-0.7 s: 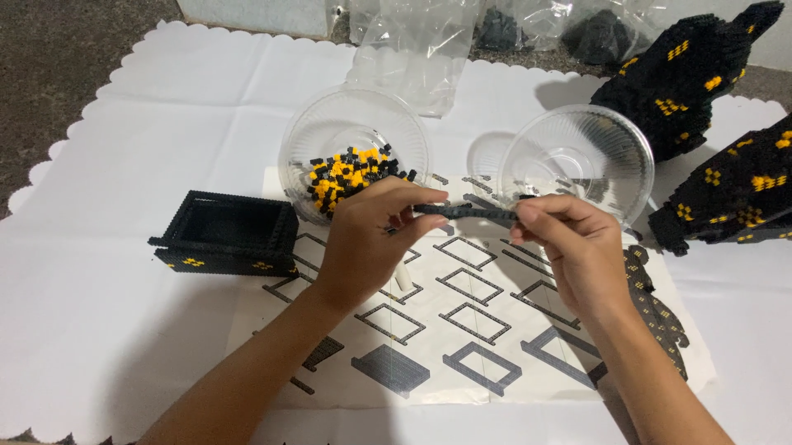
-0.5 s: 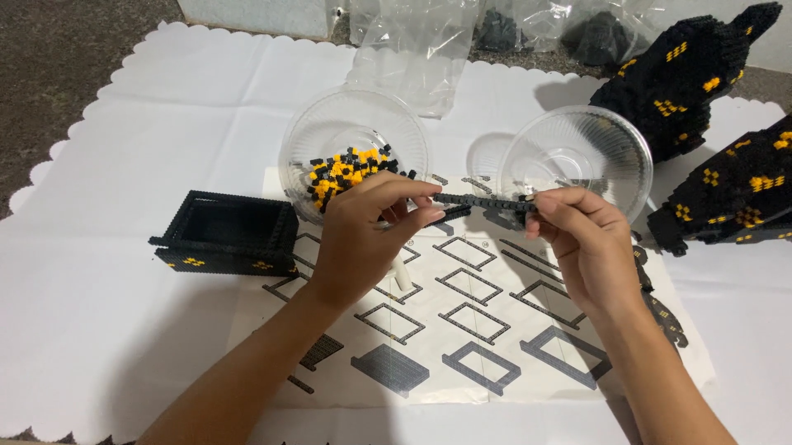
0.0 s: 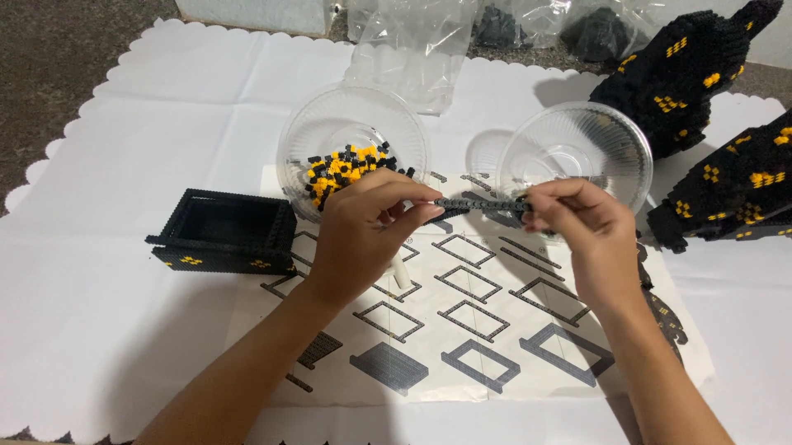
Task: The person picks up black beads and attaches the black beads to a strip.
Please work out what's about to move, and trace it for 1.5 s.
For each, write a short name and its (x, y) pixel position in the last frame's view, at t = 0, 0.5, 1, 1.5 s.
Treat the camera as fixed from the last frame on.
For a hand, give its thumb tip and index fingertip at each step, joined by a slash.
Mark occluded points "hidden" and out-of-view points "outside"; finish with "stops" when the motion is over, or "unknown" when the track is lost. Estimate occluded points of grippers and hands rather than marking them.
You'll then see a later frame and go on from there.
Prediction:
black bead strip: (483, 204) (489, 248) (474, 261) (465, 263)
small white plastic tool: (400, 271) (400, 271) (429, 252) (457, 234)
left hand: (435, 206)/(438, 197) (432, 235)/(433, 222) (397, 242)/(391, 260) (441, 232)/(442, 253)
right hand: (536, 201)/(529, 195) (483, 254)/(474, 244) (474, 267)/(463, 252) (471, 269)/(456, 252)

